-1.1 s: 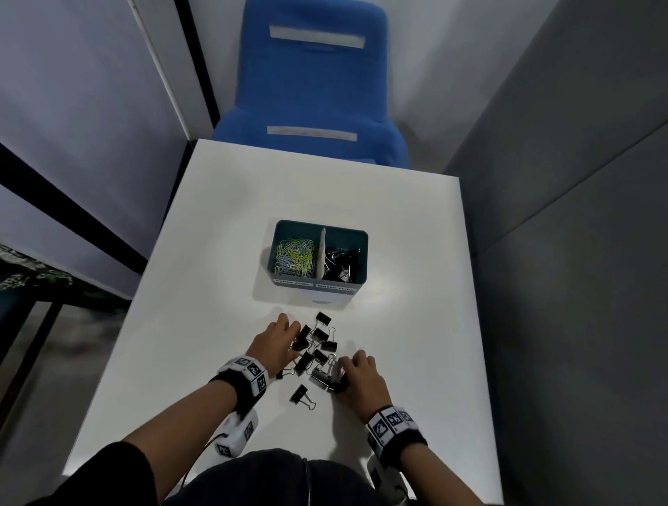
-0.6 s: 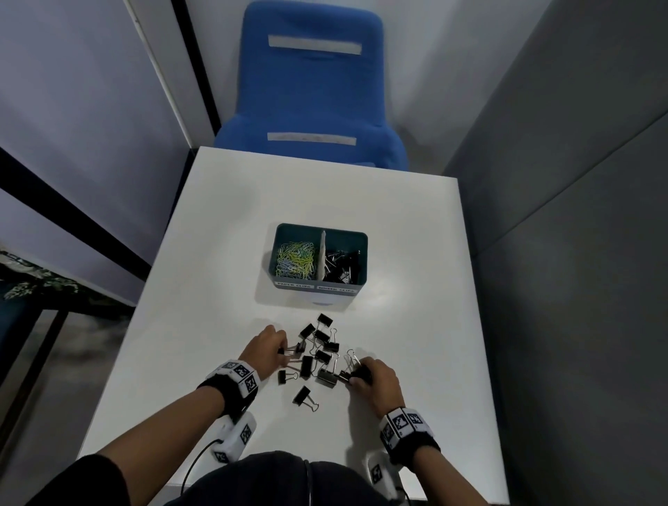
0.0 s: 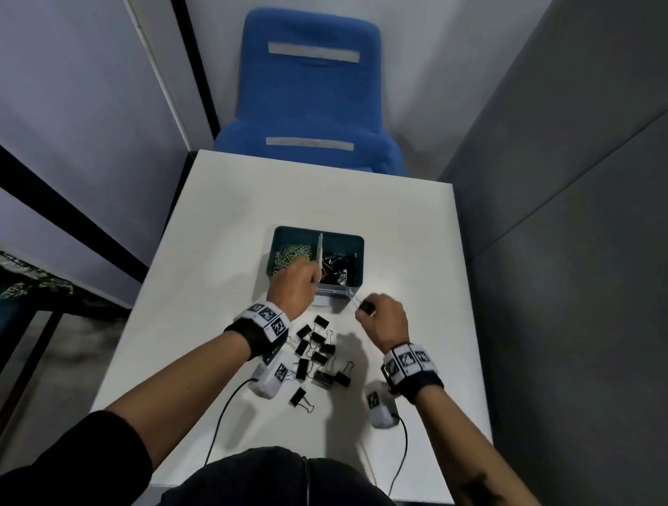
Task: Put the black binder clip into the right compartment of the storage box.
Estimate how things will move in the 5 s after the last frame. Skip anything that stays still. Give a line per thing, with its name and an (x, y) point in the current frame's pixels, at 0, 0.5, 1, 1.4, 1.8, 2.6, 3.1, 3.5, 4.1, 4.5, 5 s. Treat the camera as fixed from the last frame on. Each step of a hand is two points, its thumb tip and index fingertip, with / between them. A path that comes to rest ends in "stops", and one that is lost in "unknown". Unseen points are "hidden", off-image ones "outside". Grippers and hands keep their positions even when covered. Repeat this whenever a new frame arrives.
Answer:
black binder clip: (328, 349) (328, 349) (336, 341) (337, 357) (344, 351) (349, 265) hidden hidden hidden hidden hidden
black binder clip: (317, 338) (317, 338) (316, 343) (315, 343) (330, 344) (330, 344) (328, 348) (341, 361) (349, 358) (353, 265) hidden
small black binder clip: (280, 379) (280, 379) (280, 379) (280, 379) (280, 379) (280, 379) (290, 368) (308, 333) (342, 265) hidden hidden
left hand: (316, 284)/(318, 283) (283, 401)/(286, 335) (292, 374)/(311, 333) (299, 371)/(305, 338) (295, 351)/(310, 333) (300, 344)/(298, 322) (290, 378)/(302, 336) (296, 364)/(300, 350) (339, 279)/(348, 254) (297, 365)/(283, 337) (304, 391)/(308, 349)
right hand: (359, 312)/(361, 312) (329, 355)/(331, 319) (324, 368)/(325, 345) (341, 366)/(343, 362) (346, 369)/(347, 361) (344, 268)/(348, 258) (342, 370)/(333, 345) (342, 364)/(344, 360) (345, 364)/(347, 356) (351, 274)/(352, 256) (322, 352)/(308, 319)

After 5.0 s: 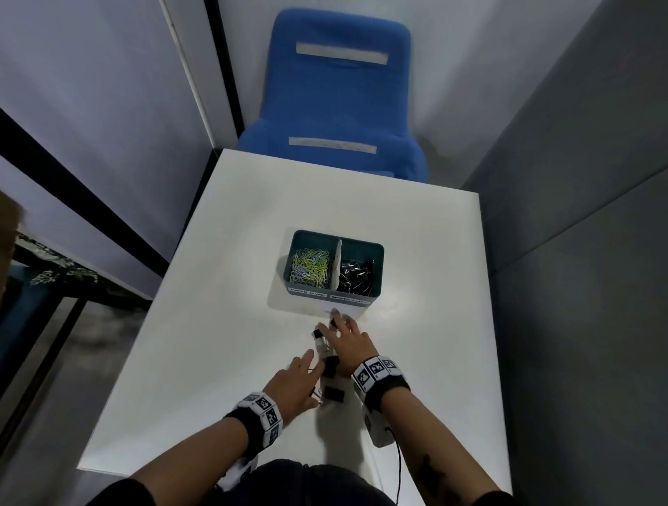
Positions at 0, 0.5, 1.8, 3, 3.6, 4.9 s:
black binder clip: (334, 324) (357, 345) hidden hidden hidden hidden
black binder clip: (314, 394) (312, 371) hidden hidden hidden hidden
black binder clip: (317, 333) (324, 351) (324, 351) (352, 273) hidden hidden
large black binder clip: (333, 394) (333, 394) (333, 394) (333, 394) (333, 394) (360, 403)
black binder clip: (332, 361) (346, 365) (364, 402) (371, 337) hidden hidden
black binder clip: (329, 371) (329, 371) (329, 371) (329, 371) (332, 385) (335, 400)
left hand: (315, 400)/(321, 356) (309, 377)/(311, 359) (308, 380)/(315, 339) (355, 280)/(357, 264) (292, 406)/(315, 384) (329, 418)/(339, 381)
right hand: (335, 361)/(322, 326) (344, 368)/(345, 359) (345, 361)/(351, 325) (363, 345)/(364, 334) (338, 384)/(327, 358) (354, 393)/(354, 383)

